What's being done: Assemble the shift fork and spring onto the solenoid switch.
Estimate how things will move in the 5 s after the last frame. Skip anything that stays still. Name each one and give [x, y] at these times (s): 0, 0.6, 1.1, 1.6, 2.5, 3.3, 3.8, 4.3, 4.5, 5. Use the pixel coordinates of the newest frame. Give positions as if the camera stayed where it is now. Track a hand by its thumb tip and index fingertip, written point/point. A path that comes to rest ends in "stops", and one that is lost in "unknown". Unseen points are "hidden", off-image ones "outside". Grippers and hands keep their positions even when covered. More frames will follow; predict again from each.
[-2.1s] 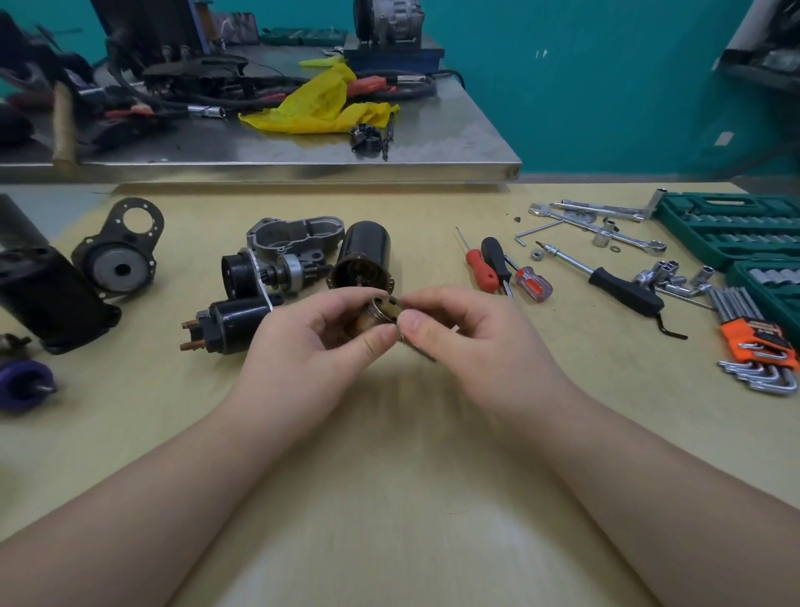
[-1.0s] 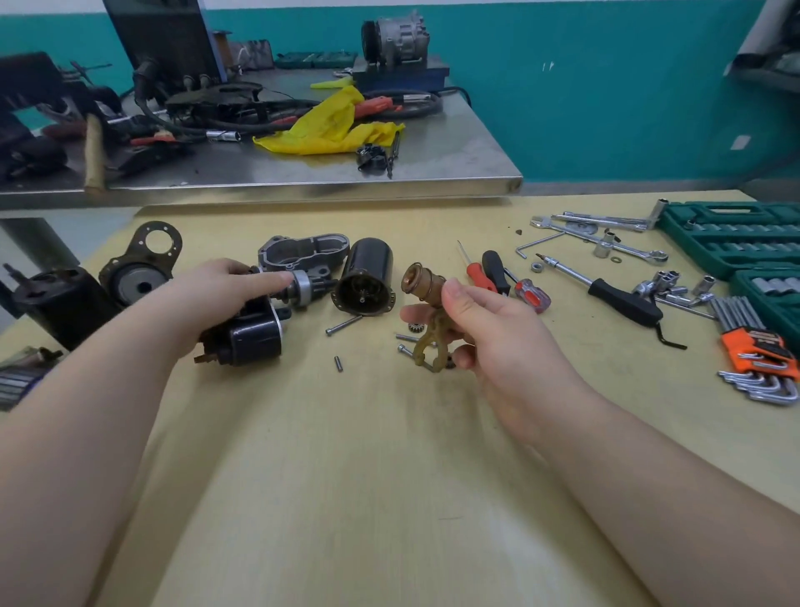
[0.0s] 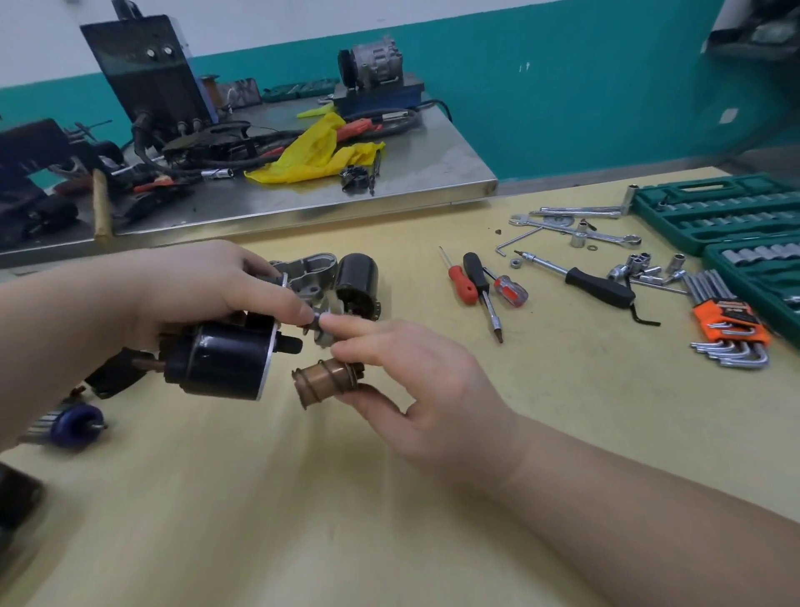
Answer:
copper plunger with spring and shift fork: [330, 378] [338, 363] [371, 329] [358, 351] [386, 312] [391, 334] [386, 337] [388, 336] stops
starter drive assembly with black solenoid: [241, 340] [283, 352] [337, 349] [340, 370] [359, 341] [357, 362] stops
left hand: [317, 325]/[298, 309] [334, 311]/[329, 323] [347, 299]/[359, 311] [301, 297]/[371, 310] [301, 298]/[332, 297] [314, 300]/[362, 322] [332, 324]/[358, 319] [309, 329]/[353, 308] [315, 323]/[349, 307] [331, 345]/[354, 306]
right hand: [351, 377]/[347, 347] [359, 367]/[359, 333] [379, 333]/[362, 300] [357, 364]/[343, 325] [376, 348]/[368, 286] [359, 347]/[375, 315] [356, 352]/[370, 315] [357, 353]/[375, 317] stops

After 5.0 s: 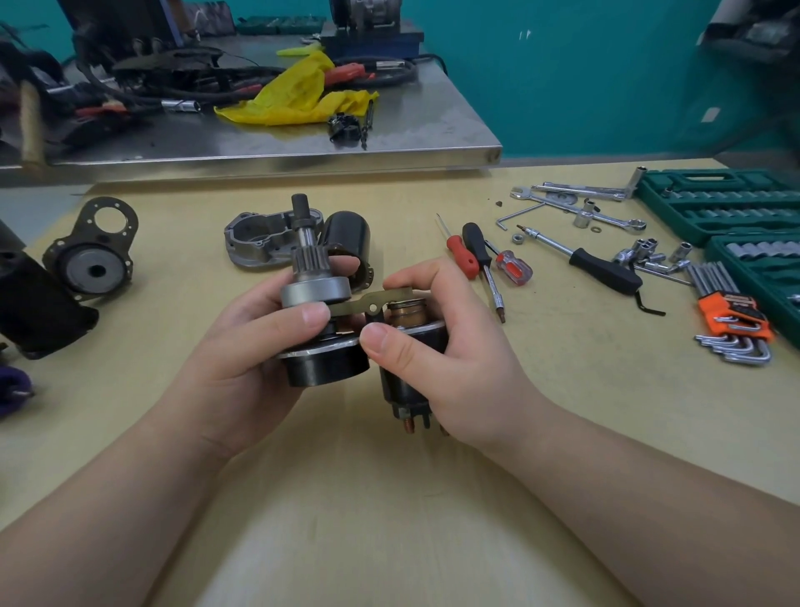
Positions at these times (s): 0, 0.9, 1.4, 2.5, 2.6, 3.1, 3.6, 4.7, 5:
copper plunger with spring and shift fork: [401, 305] [487, 227] [500, 225] [450, 260] [445, 267] [406, 306] [391, 325] [376, 348] [370, 357]
starter drive assembly with black solenoid: [356, 340] [444, 242] [460, 239] [412, 284] [404, 292] [392, 342] [377, 354] [361, 382] [353, 391]
small steel pin: hidden [315, 344] hidden hidden hidden hidden [354, 328] hidden hidden
left hand: [326, 313]/[351, 269] [301, 292]/[303, 276] [328, 339]/[323, 336] [269, 300]/[292, 286] [265, 274]/[276, 257] [354, 309]/[366, 307] [340, 342]/[352, 328] [359, 373]/[358, 380] [352, 381]/[357, 336]
right hand: [365, 321]/[386, 282] [456, 231]/[473, 217] [473, 218]/[487, 218] [421, 267]/[441, 247] [413, 274]/[433, 251] [369, 324]/[396, 290] [353, 351]/[377, 304] [340, 388]/[361, 330] [339, 395]/[360, 337]

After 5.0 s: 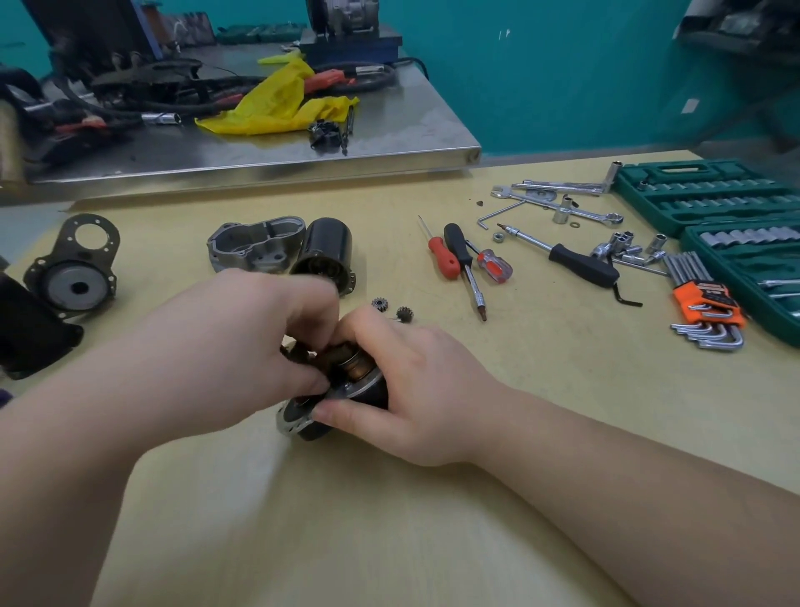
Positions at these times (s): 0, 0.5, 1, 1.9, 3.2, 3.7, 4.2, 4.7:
copper plunger with spring and shift fork: [350, 362] [349, 367] [348, 366] [347, 367] [503, 229] [484, 247] [483, 245] hidden
starter drive assembly with black solenoid: [335, 395] [333, 399] [331, 399] [330, 399] [460, 236] [443, 248] [445, 252] [406, 265]
left hand: [333, 386]/[335, 341] [328, 397]/[342, 326] [331, 389]/[337, 328] [327, 386]/[337, 332] [246, 268]/[244, 264] [266, 285]/[262, 280] [279, 291]/[273, 282] [340, 316]/[296, 224]
right hand: [320, 400]/[340, 342] [319, 406]/[330, 344] [319, 405]/[331, 345] [319, 405]/[322, 340] [473, 224]/[502, 210] [455, 233]/[488, 222] [458, 231]/[475, 226] [430, 233]/[398, 271]

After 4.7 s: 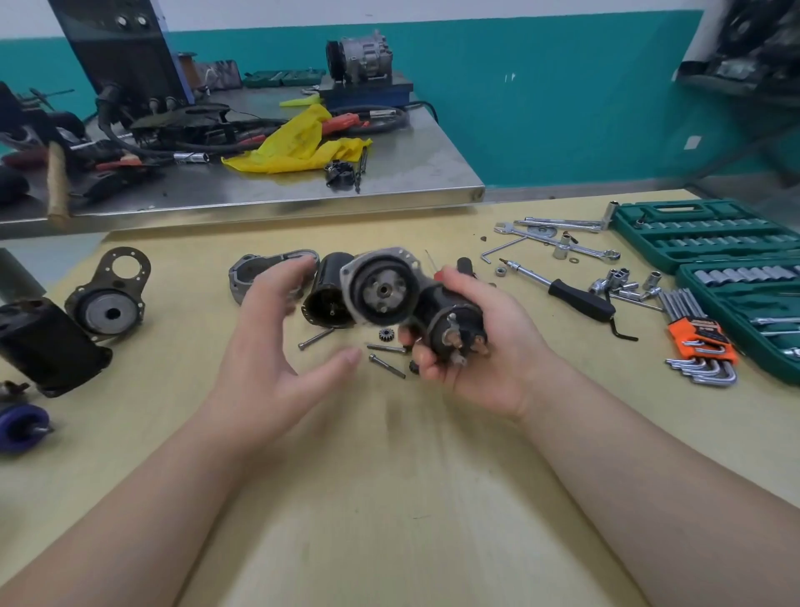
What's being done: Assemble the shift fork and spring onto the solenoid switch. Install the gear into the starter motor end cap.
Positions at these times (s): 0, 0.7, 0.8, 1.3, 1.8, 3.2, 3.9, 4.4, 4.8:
starter drive assembly with black solenoid: [411, 300] [383, 369] [379, 368] [365, 351] [348, 353] [362, 380] [339, 378] stops
small planetary gear: hidden hidden hidden hidden hidden [377, 327] [338, 346] [337, 343] hidden
left hand: [350, 346]/[313, 263] [372, 400]/[360, 365] [387, 403]/[360, 367] [375, 407]/[352, 329] [352, 399]/[346, 335] [359, 397]/[357, 329] stops
right hand: [434, 271]/[404, 306] [404, 292]/[366, 384] [408, 286]/[366, 385] [411, 292]/[371, 376] [410, 282]/[384, 348] [379, 335]/[381, 323] [350, 352]/[348, 348] stops

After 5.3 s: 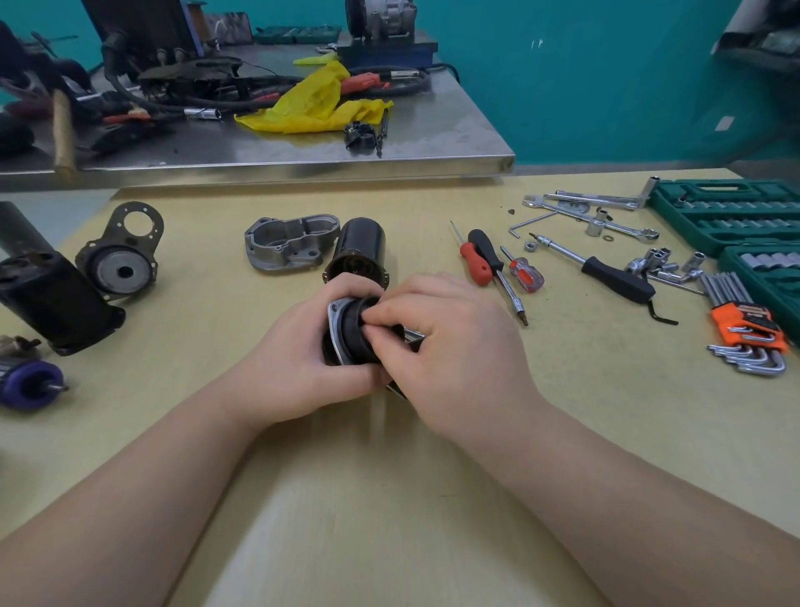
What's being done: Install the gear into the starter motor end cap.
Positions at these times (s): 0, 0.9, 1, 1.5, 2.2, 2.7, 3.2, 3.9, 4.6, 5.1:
starter drive assembly with black solenoid: [362, 349] [393, 359] [391, 359] [392, 358] [380, 359] stops
small planetary gear: hidden [440, 338] [440, 338] [447, 301] [386, 332] [388, 330] [386, 330] [390, 330] [379, 341] [384, 329]
left hand: [382, 372]/[388, 303] [378, 382]/[385, 301] [376, 383]/[386, 304] [378, 384]/[385, 303] [380, 382]/[388, 305] [382, 382]/[388, 305] [381, 383]/[388, 304] [352, 394]/[371, 318] [337, 393]/[360, 326] [361, 388]/[363, 320]
right hand: [377, 322]/[368, 320] [446, 314]/[442, 301] [435, 335]/[433, 320] [443, 304]/[445, 302] [392, 337]/[389, 319] [394, 337]/[388, 313] [391, 335]/[390, 324] [376, 350]/[387, 329] [391, 337]/[387, 337] [395, 332]/[390, 333]

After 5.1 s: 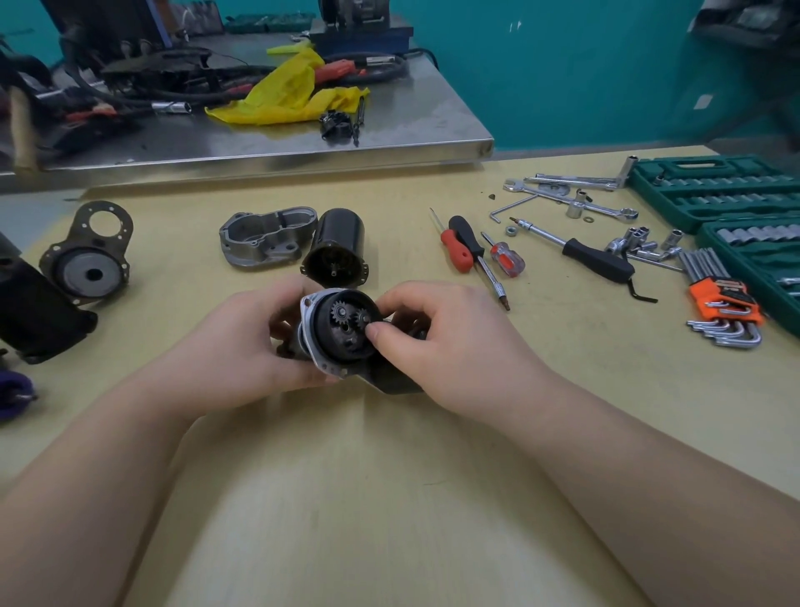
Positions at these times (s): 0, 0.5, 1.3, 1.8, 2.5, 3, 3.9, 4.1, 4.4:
small planetary gear: [391, 296] [391, 296] [371, 314] [354, 331] [356, 336] [351, 334] [353, 340] [357, 332] [355, 331]
left hand: [341, 381]/[341, 312] [358, 371]/[364, 316] [362, 363]/[362, 292] [358, 366]/[364, 310] [358, 365]/[367, 311] [359, 366]/[365, 311] [375, 391]/[365, 304] [379, 389]/[363, 302] [374, 393]/[357, 312]
right hand: [374, 322]/[368, 324] [427, 289]/[404, 279] [395, 283]/[387, 262] [365, 342]/[354, 322] [355, 314]/[376, 308] [365, 338]/[366, 332] [387, 308]/[377, 314] [367, 293]/[374, 306] [355, 201]/[384, 210]

